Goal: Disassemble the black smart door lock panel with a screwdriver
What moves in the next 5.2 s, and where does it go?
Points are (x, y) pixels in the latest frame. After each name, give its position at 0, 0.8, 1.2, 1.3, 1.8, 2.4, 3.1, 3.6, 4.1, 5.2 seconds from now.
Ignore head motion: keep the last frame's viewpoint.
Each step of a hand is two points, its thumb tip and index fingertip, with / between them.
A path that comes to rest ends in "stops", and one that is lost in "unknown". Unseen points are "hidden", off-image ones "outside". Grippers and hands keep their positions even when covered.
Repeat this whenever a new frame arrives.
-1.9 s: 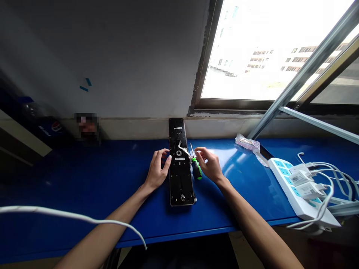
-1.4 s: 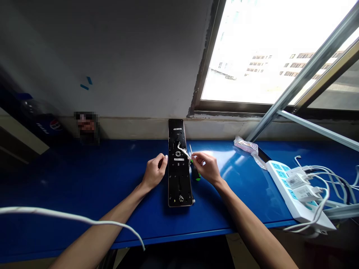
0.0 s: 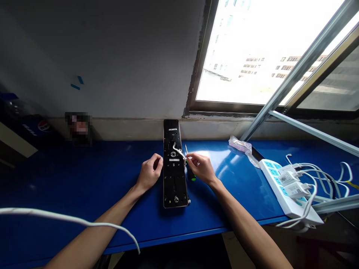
green and black screwdriver: (190, 167) (192, 164) (212, 146) (224, 152) (202, 182) (205, 194) (207, 191) (203, 184) (205, 189) (240, 174)
left hand: (163, 160)/(162, 165) (166, 161)/(165, 162) (174, 170)/(175, 169) (174, 171)/(177, 170) (185, 210)/(191, 197) (183, 207)/(191, 186) (182, 210)/(191, 189) (182, 206)/(191, 191) (184, 210)/(192, 193) (200, 175)/(196, 182)
right hand: (185, 161)/(185, 156) (188, 160)/(189, 155) (210, 149)/(215, 144) (221, 153)/(233, 139) (194, 184)/(197, 168) (196, 190)/(192, 187) (202, 187)/(189, 173) (197, 189)/(189, 174) (202, 188)/(188, 173) (236, 173)/(229, 157)

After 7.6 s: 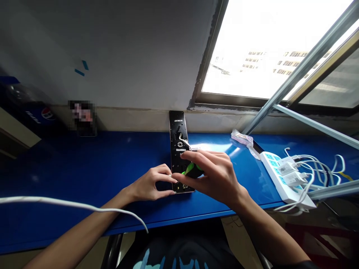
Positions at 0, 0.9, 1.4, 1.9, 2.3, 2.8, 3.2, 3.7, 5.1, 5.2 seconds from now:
green and black screwdriver: (190, 170) (187, 177) (184, 179) (190, 188) (186, 180) (189, 175) stops
right hand: (179, 171)/(183, 160) (186, 178)/(172, 172) (188, 180)/(163, 174) (185, 182)/(162, 183) (186, 183)/(165, 173) (186, 174)/(173, 167) (189, 177)/(172, 167) (183, 176)/(176, 168) (183, 177)/(177, 169) (188, 174)/(175, 168)

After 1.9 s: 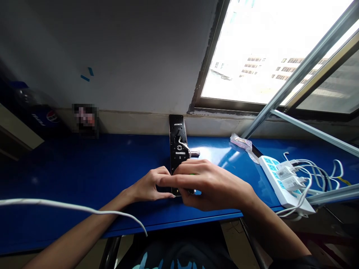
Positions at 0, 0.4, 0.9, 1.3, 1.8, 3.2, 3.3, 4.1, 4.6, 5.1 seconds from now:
green and black screwdriver: (188, 190) (184, 182) (187, 177) (186, 177) (187, 175) stops
right hand: (184, 184)/(161, 184) (184, 185)/(164, 175) (185, 177)/(172, 169) (187, 179)/(171, 169) (181, 178)/(175, 170) (182, 179)/(176, 171) (187, 177)/(174, 170) (186, 181)/(174, 169) (187, 176)/(175, 168) (191, 178)/(180, 166)

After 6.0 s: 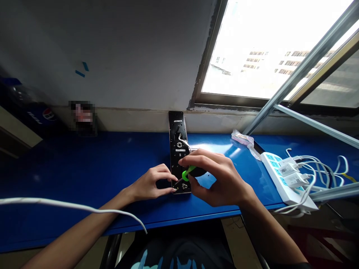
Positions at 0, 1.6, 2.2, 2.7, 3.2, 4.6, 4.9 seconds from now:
green and black screwdriver: (188, 173) (238, 163) (235, 161) (209, 159) (179, 151) (185, 153) (183, 154)
left hand: (173, 191)/(177, 183) (205, 170)/(207, 175) unknown
right hand: (193, 179)/(181, 167) (237, 166)/(229, 150) (235, 164)/(228, 148) (207, 162)/(206, 145) (178, 155)/(172, 141) (178, 151)/(180, 148) (177, 155)/(173, 150)

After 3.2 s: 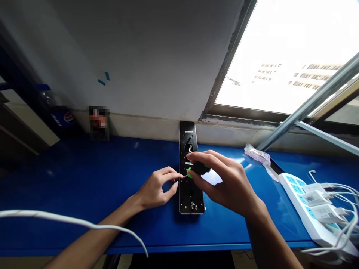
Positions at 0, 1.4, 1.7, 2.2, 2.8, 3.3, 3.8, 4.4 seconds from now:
green and black screwdriver: (194, 170) (200, 172) (198, 174) (199, 173) (199, 175) (199, 174) (198, 175) (199, 170)
left hand: (177, 184)/(183, 181) (183, 189)/(183, 180) stops
right hand: (193, 173)/(188, 158) (193, 169)/(195, 166) (192, 174)/(188, 167) (199, 175)/(184, 163) (196, 177)/(185, 165) (195, 175)/(186, 169) (196, 177)/(181, 173) (195, 174)/(188, 158)

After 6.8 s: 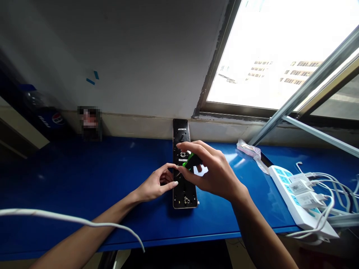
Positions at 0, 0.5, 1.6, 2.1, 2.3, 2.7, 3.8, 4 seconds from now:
green and black screwdriver: (189, 163) (189, 165) (189, 164) (190, 162) (190, 163) (190, 164) (237, 165) (241, 169)
left hand: (179, 183)/(179, 170) (179, 183)/(179, 170) (177, 184)/(182, 168) (177, 184)/(182, 168) (177, 184)/(182, 169) (177, 184)/(182, 169) (205, 174)/(203, 180) (208, 172)/(209, 179)
right hand: (186, 166)/(178, 146) (188, 163)/(179, 147) (188, 166)/(180, 145) (188, 165)/(181, 146) (189, 168)/(181, 147) (189, 165)/(182, 146) (235, 164)/(240, 147) (240, 167)/(241, 151)

